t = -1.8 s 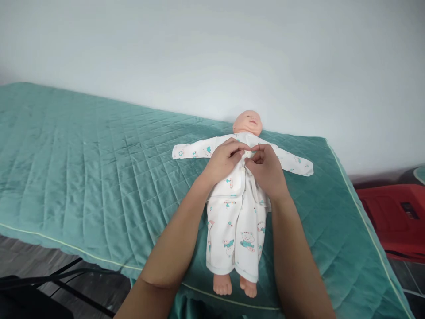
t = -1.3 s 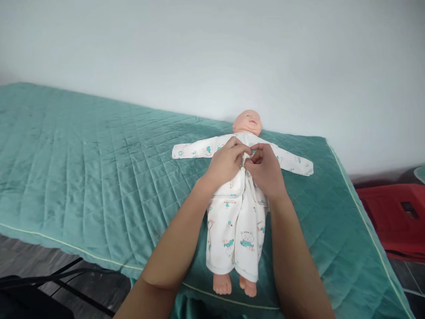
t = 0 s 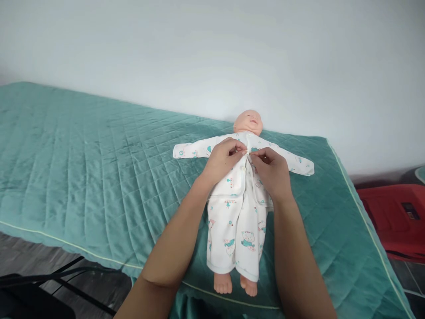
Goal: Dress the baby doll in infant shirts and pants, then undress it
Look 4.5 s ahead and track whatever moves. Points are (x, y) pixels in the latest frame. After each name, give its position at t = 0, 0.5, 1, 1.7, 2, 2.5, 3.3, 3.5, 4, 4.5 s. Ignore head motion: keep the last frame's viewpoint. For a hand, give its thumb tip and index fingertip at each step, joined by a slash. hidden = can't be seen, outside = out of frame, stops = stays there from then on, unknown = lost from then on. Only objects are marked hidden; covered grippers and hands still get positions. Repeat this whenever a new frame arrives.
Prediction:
left hand: (243, 152)/(246, 152) (243, 153)/(246, 151) (244, 173)/(244, 172) (249, 172)/(244, 174) (250, 171)/(246, 173) (247, 171)/(244, 173) (238, 174)/(244, 174) (236, 175)/(245, 171) (239, 175)/(242, 169) (240, 175)/(243, 174)
right hand: (253, 158)/(251, 158) (255, 155)/(253, 156) (248, 178)/(259, 183) (249, 165)/(257, 180) (247, 165)/(252, 181) (251, 161)/(250, 170) (251, 160)/(250, 170) (251, 160)/(250, 170) (250, 160)/(251, 170) (259, 153)/(258, 163)

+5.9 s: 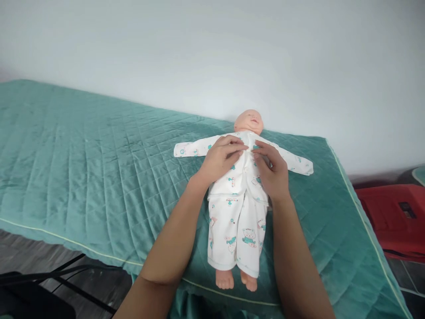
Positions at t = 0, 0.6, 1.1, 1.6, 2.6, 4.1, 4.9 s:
left hand: (240, 153)/(251, 150) (239, 152)/(251, 150) (239, 149)/(253, 137) (239, 147)/(251, 135) (204, 156)/(202, 140) (210, 262)/(215, 245) (212, 283)/(216, 276)
right hand: (257, 156)/(252, 153) (260, 154)/(257, 144) (252, 158)/(250, 144) (250, 143)/(248, 135) (282, 170)/(287, 155) (271, 260)/(274, 237) (251, 293)/(246, 281)

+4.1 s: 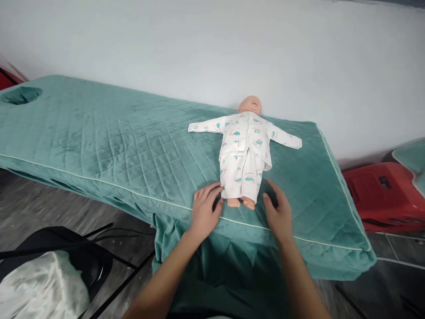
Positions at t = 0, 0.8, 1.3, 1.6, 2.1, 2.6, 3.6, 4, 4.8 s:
crumpled cream patterned garment: (43, 287) (43, 287) (43, 287) (43, 287) (43, 287) (41, 307) (293, 202) (319, 185) (320, 188)
left hand: (220, 198)/(224, 187) (223, 205)/(225, 199) (239, 196)/(243, 192) (243, 200)/(245, 196) (135, 222)/(133, 211) (36, 294)/outside (212, 296)/(218, 270) outside outside
right hand: (264, 195)/(266, 180) (249, 207)/(246, 197) (254, 200)/(253, 197) (259, 206)/(256, 206) (258, 254)/(258, 243) (216, 261)/(215, 253) (284, 206)/(294, 187) (307, 191)/(315, 174) outside

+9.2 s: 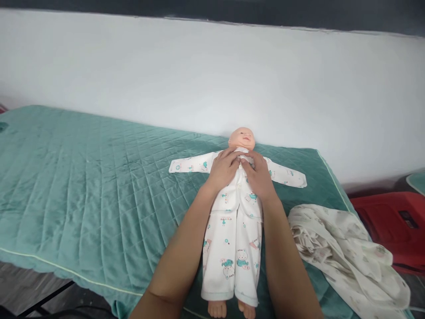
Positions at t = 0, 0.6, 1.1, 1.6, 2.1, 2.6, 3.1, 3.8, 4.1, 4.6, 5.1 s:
left hand: (238, 158)/(246, 154) (239, 159)/(249, 155) (236, 158)/(242, 155) (239, 164)/(244, 166) (239, 167)/(244, 167) (244, 168)/(245, 172) (240, 184)/(244, 185) (239, 188)/(242, 186) stops
right hand: (243, 160)/(242, 155) (244, 160)/(242, 151) (251, 159)/(250, 153) (246, 162)/(248, 153) (243, 167)/(243, 154) (247, 166)/(248, 152) (243, 179)/(245, 155) (241, 188)/(246, 168) (240, 187)/(245, 167) (240, 186)/(245, 168) (243, 185)/(247, 169)

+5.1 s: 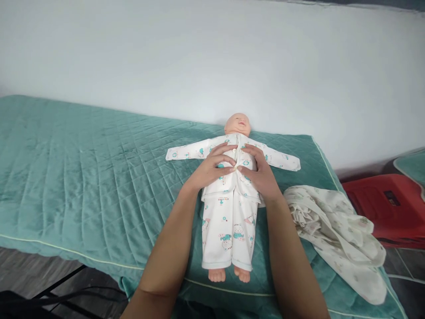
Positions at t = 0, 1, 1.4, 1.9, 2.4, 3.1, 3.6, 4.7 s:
left hand: (236, 170)/(236, 169) (237, 173)/(233, 173) (236, 171)/(235, 171) (232, 172)/(235, 173) (233, 171)/(232, 173) (236, 173)/(235, 171) (237, 172)/(234, 171) (222, 151)/(218, 147)
right hand: (238, 167)/(242, 152) (237, 169)/(241, 153) (238, 171)/(239, 167) (237, 172)/(238, 171) (237, 173)/(236, 172) (241, 168)/(238, 172) (237, 169)/(239, 172) (262, 158)/(264, 165)

